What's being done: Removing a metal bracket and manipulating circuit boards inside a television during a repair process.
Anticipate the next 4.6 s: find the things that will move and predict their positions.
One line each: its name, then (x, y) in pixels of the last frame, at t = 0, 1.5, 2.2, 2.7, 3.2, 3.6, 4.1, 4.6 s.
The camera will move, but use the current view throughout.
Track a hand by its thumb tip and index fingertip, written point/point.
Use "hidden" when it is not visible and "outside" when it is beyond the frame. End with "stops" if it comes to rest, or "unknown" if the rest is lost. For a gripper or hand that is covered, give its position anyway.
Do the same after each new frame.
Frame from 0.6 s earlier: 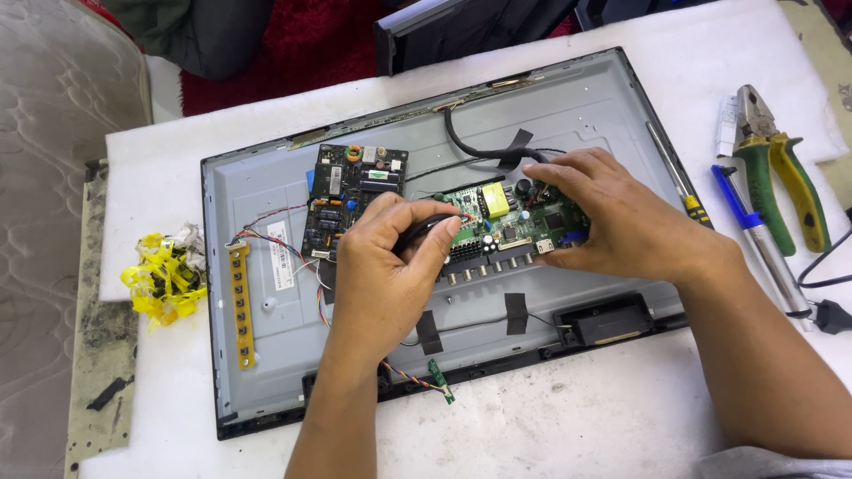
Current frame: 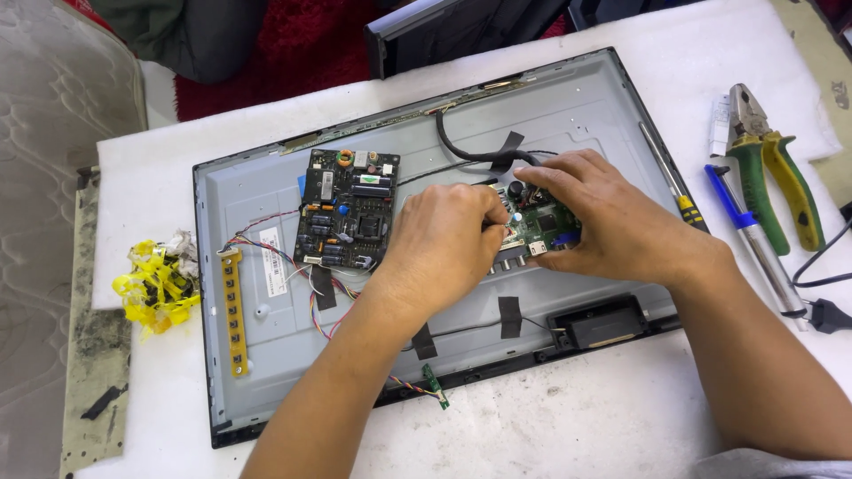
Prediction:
black cable with white connector: (487, 224) (483, 210) (490, 233) (491, 235) (490, 239) (487, 237) (487, 239) (494, 242)
left hand: (488, 227)/(503, 230) (501, 212)/(507, 218) (499, 235)/(504, 240) stops

